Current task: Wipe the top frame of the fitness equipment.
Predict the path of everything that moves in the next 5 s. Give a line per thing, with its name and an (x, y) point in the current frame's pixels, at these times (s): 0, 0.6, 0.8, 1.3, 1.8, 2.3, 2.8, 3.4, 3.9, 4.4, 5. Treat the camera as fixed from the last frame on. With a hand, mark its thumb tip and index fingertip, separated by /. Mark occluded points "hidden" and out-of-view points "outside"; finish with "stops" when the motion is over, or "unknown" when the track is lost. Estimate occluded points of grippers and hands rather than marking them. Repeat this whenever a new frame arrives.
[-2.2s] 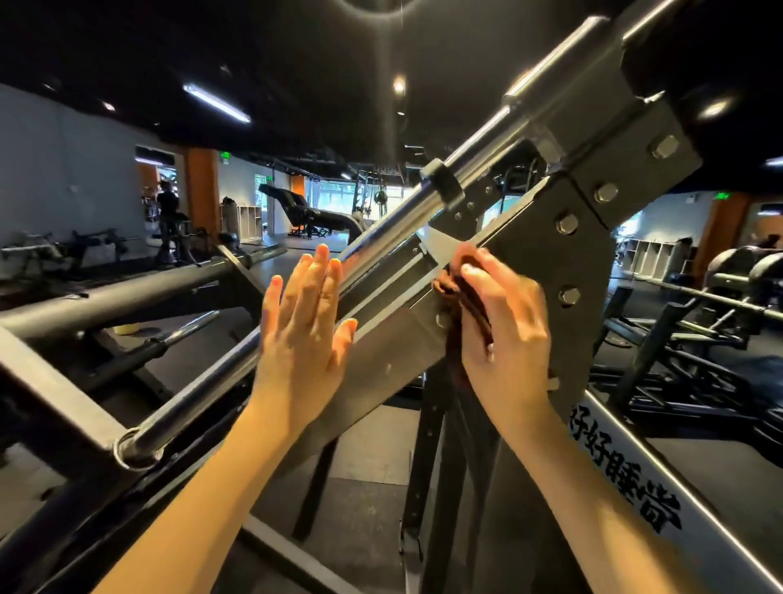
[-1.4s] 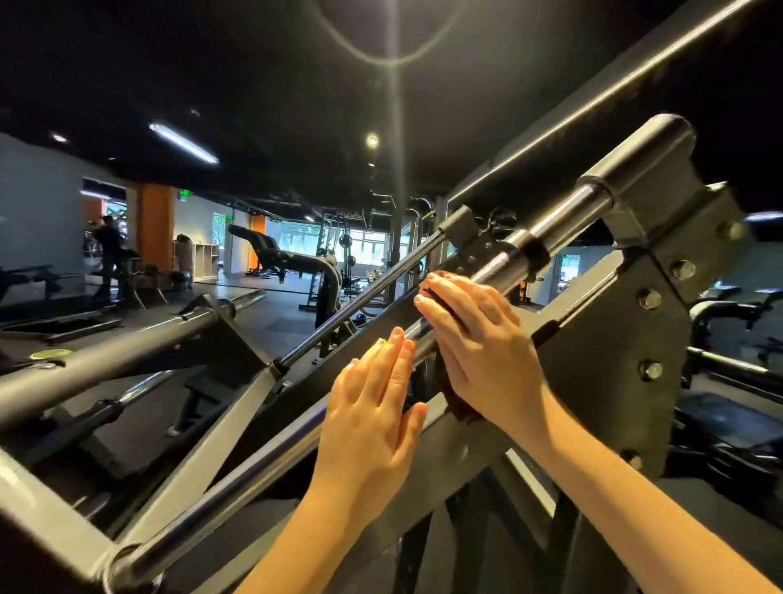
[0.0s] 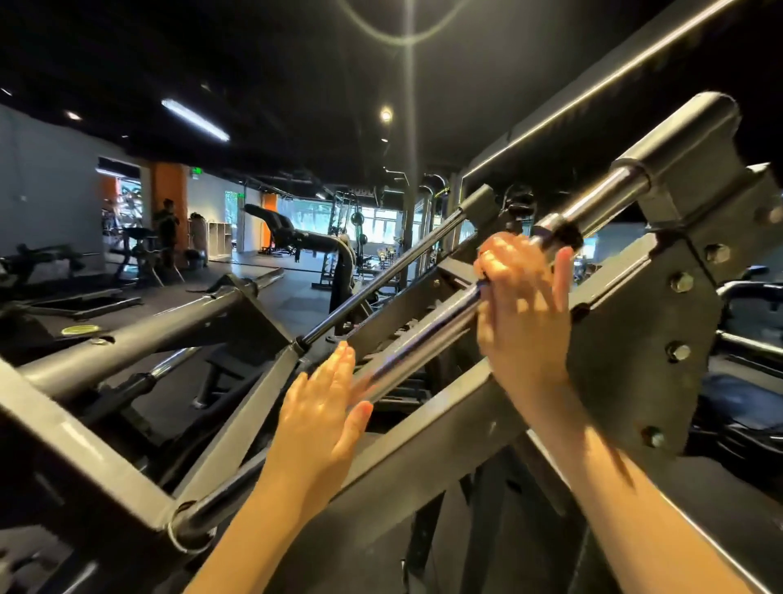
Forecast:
reddish-brown cleaning cloth: (492, 251) (383, 422) (459, 346) (456, 326) (424, 366) (362, 404) (301, 486) (309, 475) (329, 455) (301, 470) (259, 486)
left hand: (368, 400)/(352, 343) (356, 417)/(346, 366) (354, 414)/(342, 363) (354, 412)/(340, 364) (355, 415)/(341, 363) (354, 416)/(343, 368) (256, 491)/(246, 437) (254, 492)/(246, 434) (254, 496)/(246, 434) (218, 513)/(212, 444) (154, 530)/(151, 459)
right hand: (495, 278)/(488, 252) (381, 372)/(370, 346) (467, 293)/(460, 272) (467, 299)/(462, 275) (436, 326)/(429, 298) (356, 385)/(354, 357) (299, 435)/(293, 409) (314, 406)/(310, 387) (336, 387)/(335, 371) (308, 419)/(305, 395) (273, 433)/(279, 425)

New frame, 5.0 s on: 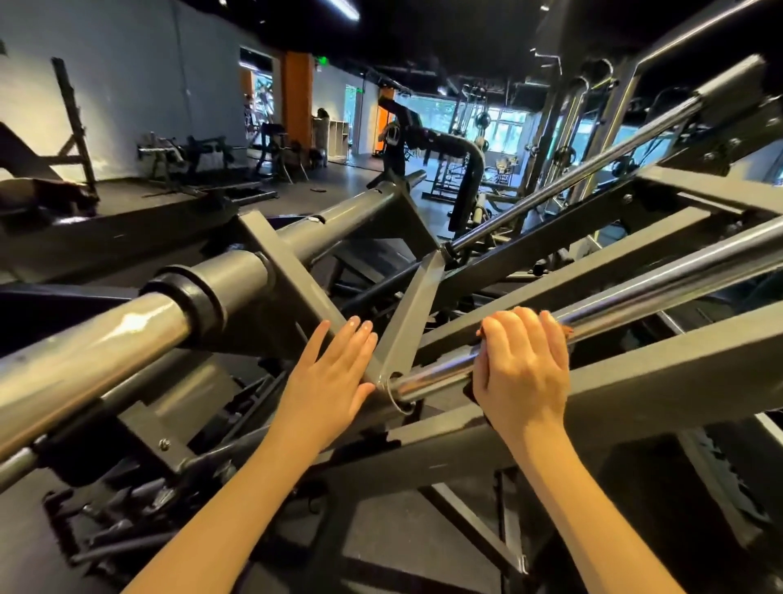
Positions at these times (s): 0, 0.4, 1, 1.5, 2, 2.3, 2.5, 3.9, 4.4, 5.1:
reddish-brown cleaning cloth: (475, 377) (455, 402) (432, 404) (407, 392) (420, 350) (408, 369) (409, 382) (428, 381) (440, 373) (491, 351)
left hand: (369, 388)/(368, 331) (377, 384)/(373, 326) (376, 390)/(370, 327) (377, 389)/(371, 325) (378, 389)/(373, 325) (373, 398)/(370, 328) (372, 396)/(370, 328) (379, 391)/(372, 325) (386, 389)/(373, 322) (404, 390)/(392, 335)
right hand: (492, 332)/(494, 326) (460, 344)/(463, 345) (436, 358)/(443, 347) (402, 367)/(396, 337) (407, 352)/(406, 321) (388, 369)/(403, 350) (404, 396)/(401, 367) (424, 372)/(423, 353) (434, 367)/(436, 344) (489, 341)/(489, 320)

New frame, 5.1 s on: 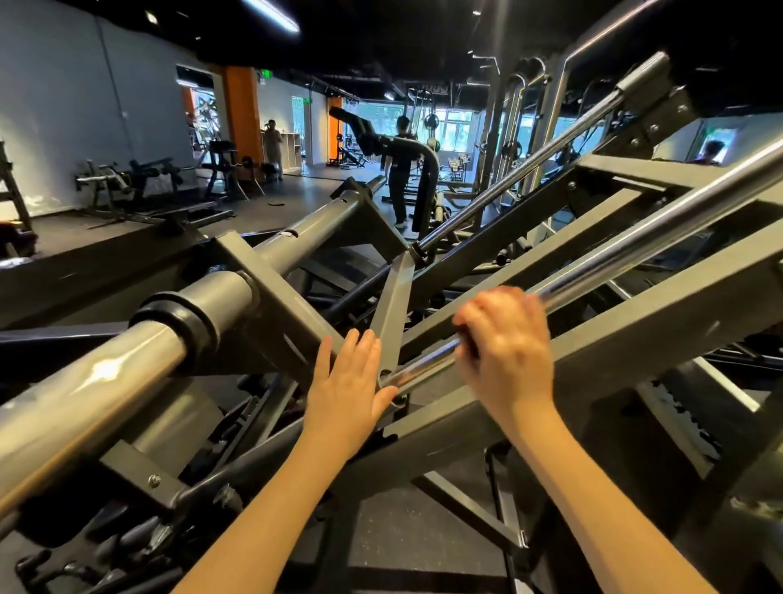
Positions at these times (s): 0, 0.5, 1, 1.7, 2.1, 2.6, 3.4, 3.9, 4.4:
reddish-brown cleaning cloth: (469, 337) (484, 325) (545, 283) (713, 175) (762, 151) outside outside (750, 312) (731, 302)
left hand: (394, 385)/(376, 335) (483, 374)/(467, 316) (484, 373)/(468, 316) (604, 300)/(578, 248) (599, 307)/(577, 246) (608, 310)/(577, 249) (602, 314)/(575, 256) (593, 311)/(568, 264) (595, 313)/(574, 258)
right hand: (466, 328)/(463, 309) (478, 323)/(477, 306) (534, 314)/(527, 289) (712, 184)/(729, 145) (752, 168)/(769, 132) (755, 164)/outside (741, 285)/outside (701, 314)/(764, 283) (696, 308)/(771, 275)

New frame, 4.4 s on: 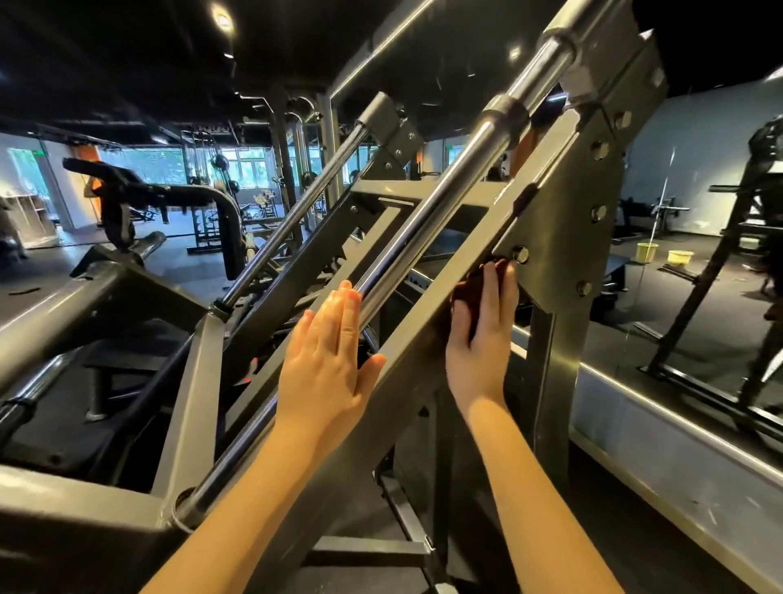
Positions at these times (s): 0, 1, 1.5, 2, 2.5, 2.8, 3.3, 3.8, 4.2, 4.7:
reddish-brown cleaning cloth: (477, 291) (437, 348) (438, 351) (432, 339) (449, 318) (382, 393) (385, 405) (366, 425) (351, 455) (346, 463)
left hand: (382, 339)/(350, 289) (385, 342)/(351, 286) (383, 342)/(350, 288) (381, 343)/(348, 287) (379, 342)/(348, 289) (374, 352)/(347, 292) (343, 405)/(320, 342) (342, 408)/(322, 347) (336, 408)/(319, 347) (335, 413)/(322, 347)
right hand: (458, 303)/(492, 263) (425, 359)/(461, 315) (425, 364)/(450, 321) (420, 360)/(448, 308) (436, 336)/(459, 286) (372, 423)/(392, 367) (375, 440)/(396, 381) (361, 457)/(375, 399) (346, 488)/(361, 429) (347, 503)/(347, 441)

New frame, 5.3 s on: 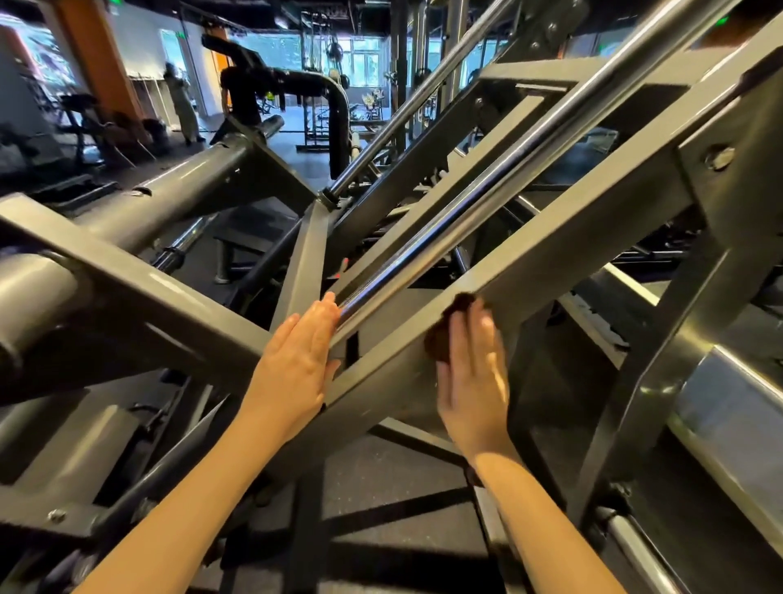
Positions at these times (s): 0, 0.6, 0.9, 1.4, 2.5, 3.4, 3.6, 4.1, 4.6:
reddish-brown cleaning cloth: (448, 331) (442, 335) (394, 378) (392, 383) (404, 371) (390, 362) (347, 409) (326, 421) (349, 399)
left hand: (335, 366)/(335, 298) (340, 364)/(334, 296) (325, 371)/(328, 305) (313, 380)/(315, 315) (315, 375)/(316, 317) stops
right hand: (437, 357)/(460, 307) (428, 355)/(466, 311) (401, 405)/(394, 359) (406, 417)/(400, 359) (397, 403)/(421, 352) (384, 399)/(394, 345) (370, 448)/(338, 409) (354, 471)/(323, 425) (365, 442)/(345, 393)

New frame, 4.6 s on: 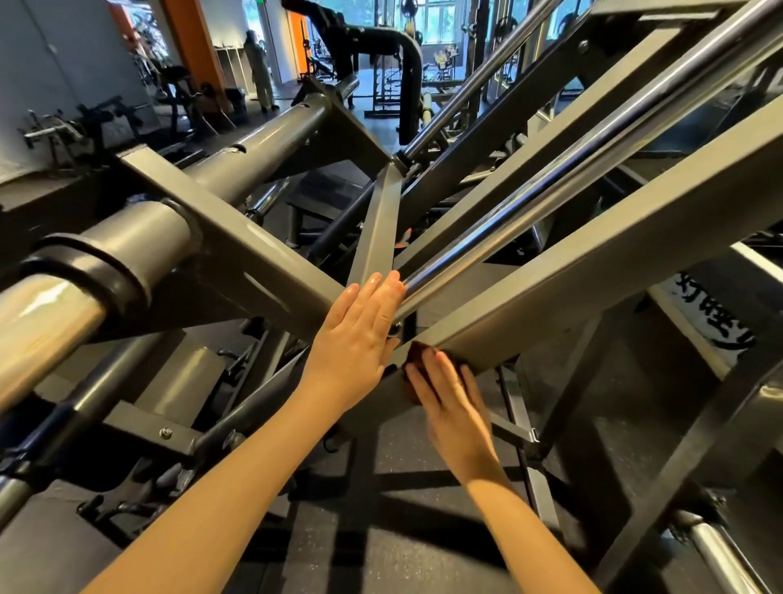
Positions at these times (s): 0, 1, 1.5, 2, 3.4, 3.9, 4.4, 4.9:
reddish-brown cleaning cloth: (417, 364) (581, 263) (734, 164) outside (289, 236) (292, 277) (282, 274) (267, 243)
left hand: (391, 335)/(395, 278) (435, 325)/(427, 264) (541, 256)/(539, 173) (549, 256)/(542, 174) (262, 244)/(232, 183) (217, 212)/(205, 163) (210, 208)/(183, 146) (199, 203)/(184, 148)
right hand: (430, 407)/(415, 357) (553, 281)/(614, 229) (689, 194)/outside (753, 168)/outside (289, 255)/(278, 241) (287, 277)/(290, 253) (256, 291)/(277, 248) (264, 248)/(252, 223)

